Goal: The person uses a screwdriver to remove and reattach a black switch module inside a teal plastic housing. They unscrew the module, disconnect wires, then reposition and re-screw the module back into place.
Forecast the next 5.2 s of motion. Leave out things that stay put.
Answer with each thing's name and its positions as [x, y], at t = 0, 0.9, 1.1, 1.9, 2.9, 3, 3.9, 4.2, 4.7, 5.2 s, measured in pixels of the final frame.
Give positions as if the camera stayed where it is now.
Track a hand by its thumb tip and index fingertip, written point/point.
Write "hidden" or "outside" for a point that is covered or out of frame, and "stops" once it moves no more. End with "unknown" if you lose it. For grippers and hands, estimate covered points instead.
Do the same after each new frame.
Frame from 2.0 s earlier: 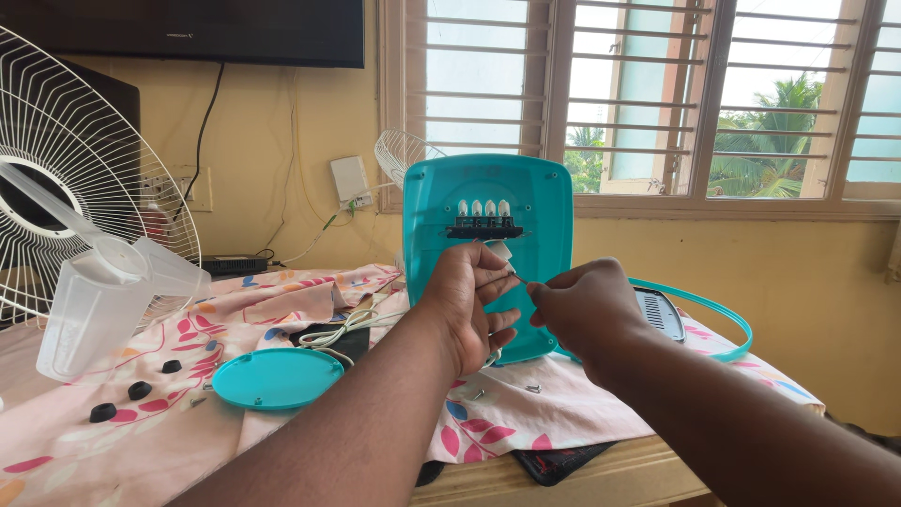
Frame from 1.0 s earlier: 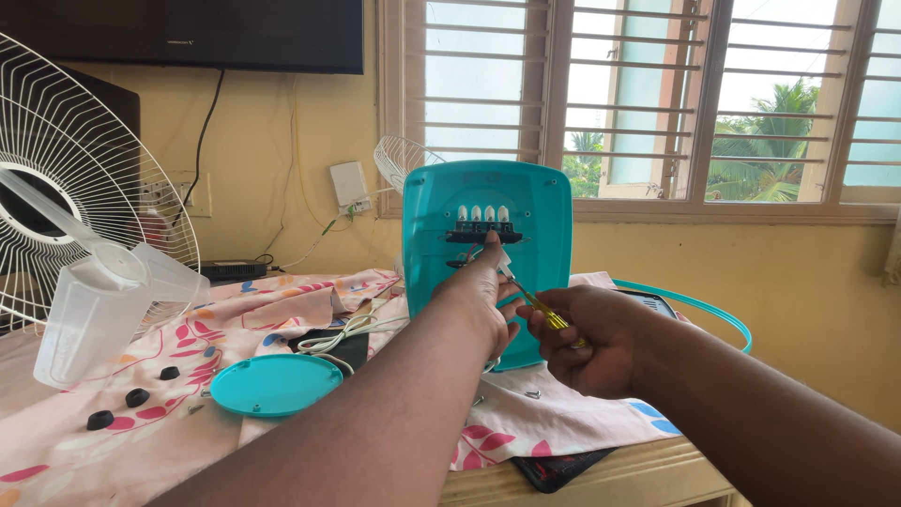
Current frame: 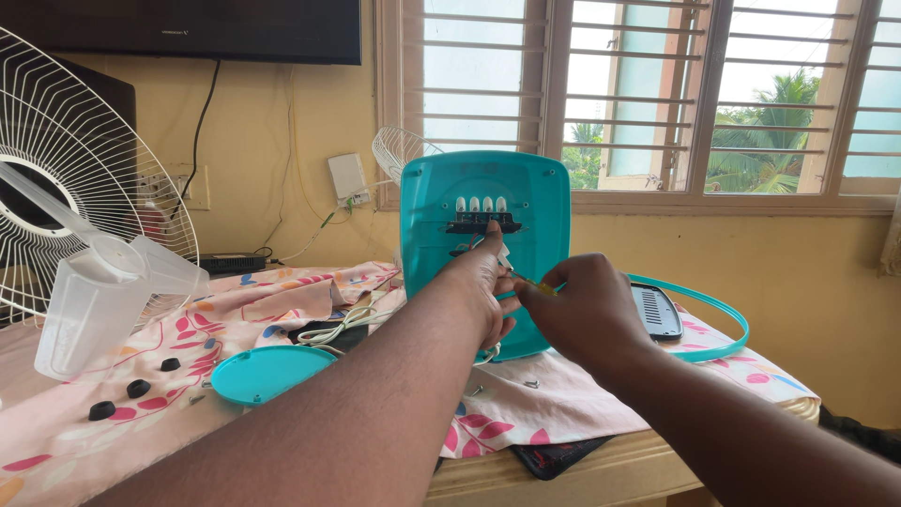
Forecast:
yellow-handled screwdriver: [541, 287] [549, 314] [555, 312] [548, 294] [549, 309] [549, 310] [535, 288] [543, 294] [529, 287] [553, 293]
left hand: [491, 220]/[511, 270] [492, 222]/[516, 273] [492, 223]/[517, 272] [493, 242]/[513, 271] [494, 243]/[514, 271] [495, 243]/[515, 270] [506, 260]/[517, 270] [505, 266]/[513, 270] [501, 270]/[512, 272] [502, 275]/[515, 273]
right hand: [526, 291]/[551, 304] [538, 292]/[530, 316] [536, 298]/[542, 314] [552, 288]/[549, 306] [553, 298]/[534, 303] [554, 291]/[543, 304] [538, 292]/[547, 308] [525, 308]/[544, 292] [537, 292]/[546, 297] [551, 302]/[545, 284]

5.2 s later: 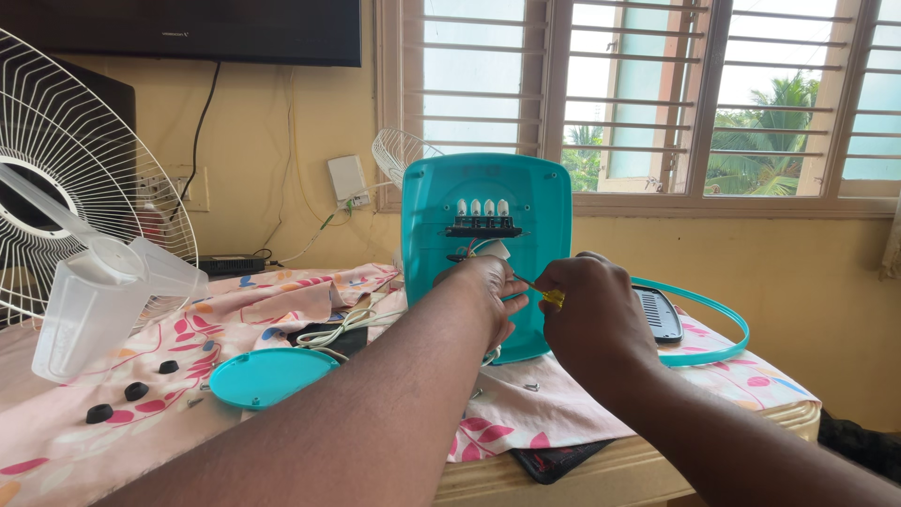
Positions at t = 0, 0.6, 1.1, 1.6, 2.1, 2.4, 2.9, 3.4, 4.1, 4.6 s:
yellow-handled screwdriver: [550, 296] [555, 319] [553, 316] [552, 320] [538, 306] [530, 289] [537, 287] [541, 280] [540, 300] [543, 300]
right hand: [549, 305]/[543, 286] [552, 300]/[541, 310] [549, 300]/[539, 306] [532, 304]/[538, 307] [541, 302]/[527, 321] [529, 304]/[538, 301] [536, 295]/[553, 296] [551, 286]/[557, 294] [539, 295]/[541, 313] [545, 296]/[547, 299]

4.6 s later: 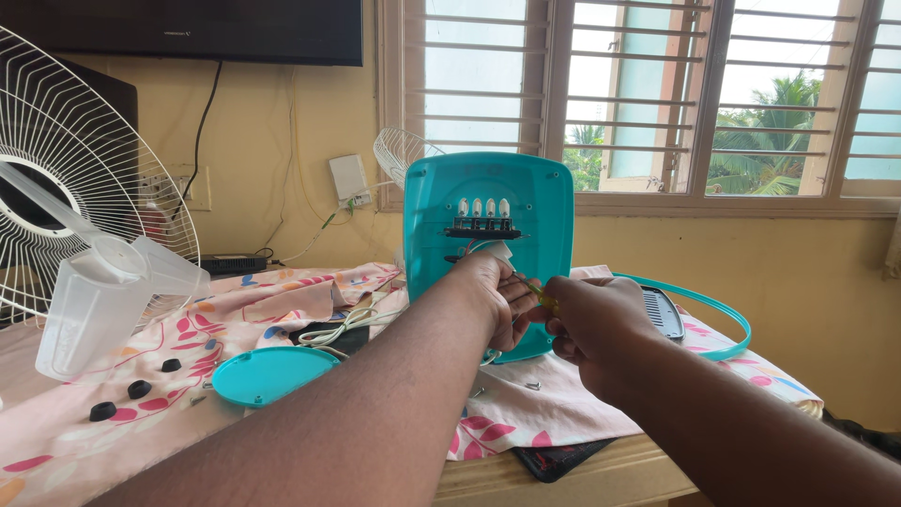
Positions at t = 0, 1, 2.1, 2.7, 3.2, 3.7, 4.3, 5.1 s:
yellow-handled screwdriver: [545, 299] [535, 287] [564, 264] [567, 226] [581, 230] [570, 242] [551, 259] [519, 255]
black switch module with white buttons: [483, 230] [482, 230] [485, 241] [479, 245] [485, 248] [476, 258] [454, 280] [429, 296]
white cylindrical capacitor: [497, 252] [497, 253] [498, 264] [495, 271] [498, 276] [489, 292] [467, 308] hidden
left hand: [503, 271]/[523, 273] [508, 275]/[524, 273] [509, 280]/[524, 292] [516, 287]/[519, 300] [511, 294]/[517, 307] [506, 294]/[512, 318] [488, 332]/[491, 343] [491, 327]/[500, 334]
right hand: [547, 294]/[548, 297] [538, 299]/[547, 293] [563, 262]/[551, 281] [506, 238]/[524, 259] [512, 251]/[523, 259] [499, 272]/[518, 269] [485, 294]/[505, 285] [471, 302]/[502, 285]

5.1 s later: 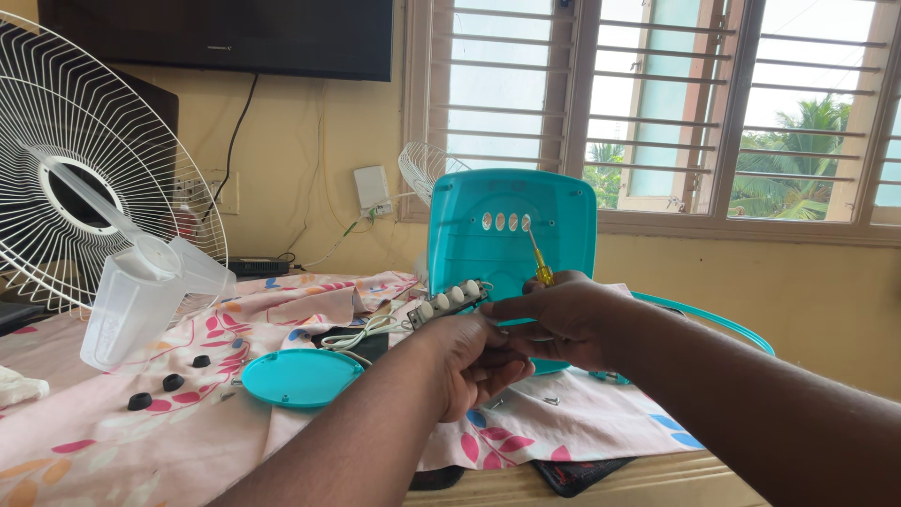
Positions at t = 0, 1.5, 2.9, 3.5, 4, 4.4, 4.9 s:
yellow-handled screwdriver: [541, 266] [503, 297] [643, 293] [620, 331] [601, 337] [617, 337] [762, 332]
black switch module with white buttons: [450, 303] [425, 359] hidden [407, 383] stops
left hand: [510, 335]/[519, 343] [441, 381]/[445, 386] [460, 361]/[455, 371] [543, 390]/[528, 393] [455, 359]/[440, 360] [331, 361]/[323, 352] [264, 311]/[170, 286]
right hand: [493, 309]/[523, 295] [474, 377]/[480, 341] [562, 316]/[578, 332] [552, 383]/[565, 386] [557, 406]/[561, 401] [566, 399]/[573, 400] [700, 328]/[690, 346]

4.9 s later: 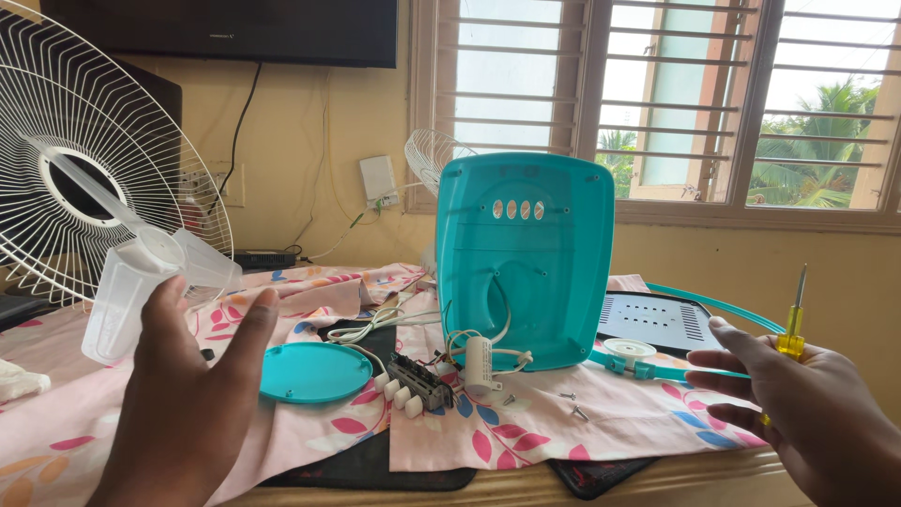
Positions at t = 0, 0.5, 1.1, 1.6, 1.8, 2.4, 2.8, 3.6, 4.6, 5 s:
yellow-handled screwdriver: [793, 330] [695, 258] [643, 248] [596, 248] [585, 266] [625, 225] [575, 201] [565, 188] [565, 200] [569, 200]
teal plastic fan base housing: [524, 262] [524, 262] [514, 252] [470, 238] [468, 248] [467, 250] [465, 237] [454, 220] [418, 242] [422, 242]
left hand: [267, 307]/[172, 282] [398, 315]/[365, 273] [429, 296]/[422, 304] [375, 267]/[371, 277] [372, 271]/[366, 283] [371, 299]/[369, 279] [362, 301]/[367, 263] [352, 271]/[358, 239] [332, 303]/[329, 263] [340, 302]/[339, 263]
right hand: [724, 325]/[713, 344] [637, 291]/[661, 297] [589, 284]/[623, 283] [540, 283]/[577, 291] [530, 301]/[568, 309] [575, 254]/[591, 256] [549, 240]/[567, 230] [539, 229]/[562, 216] [536, 249]/[562, 233] [538, 245]/[564, 231]

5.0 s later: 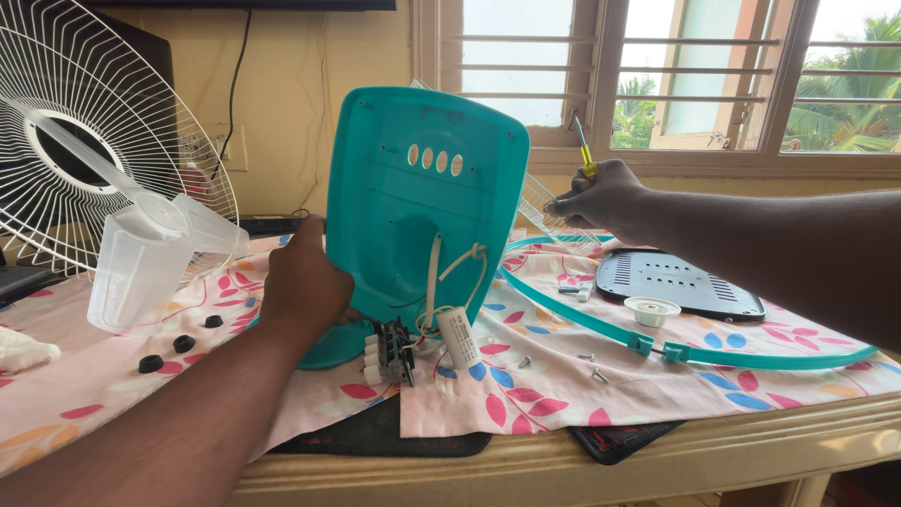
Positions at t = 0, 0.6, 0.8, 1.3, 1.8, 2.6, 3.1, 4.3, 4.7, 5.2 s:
yellow-handled screwdriver: [587, 159] [596, 141] [638, 111] [607, 146] [627, 144] [587, 246] [554, 272] [616, 151] [627, 143] [620, 131]
black switch module with white buttons: [391, 352] [391, 352] [391, 352] [391, 352] [388, 354] [405, 343] [418, 250] [491, 199] [499, 187] [500, 177]
teal plastic fan base housing: [425, 210] [464, 211] [463, 213] [474, 221] [490, 218] [500, 228] stops
white cylindrical capacitor: [459, 338] [459, 338] [459, 338] [459, 338] [459, 338] [459, 338] [470, 345] [503, 307] [500, 298] [499, 284]
left hand: [339, 276]/[337, 235] [378, 276]/[381, 241] [366, 283]/[369, 237] [397, 267]/[364, 250] [439, 388]/[379, 334] [451, 377]/[384, 395] [438, 261]/[410, 233] [458, 179]/[472, 187] [467, 177]/[465, 181] [464, 168]/[450, 177]
right hand: [552, 211]/[581, 194] [562, 185]/[580, 181] [585, 109]/[585, 139] [548, 203]/[589, 190] [565, 199]/[576, 194] [515, 282]/[543, 309] [484, 335]/[504, 330] [532, 196]/[580, 193] [540, 189]/[587, 186] [533, 176]/[563, 182]

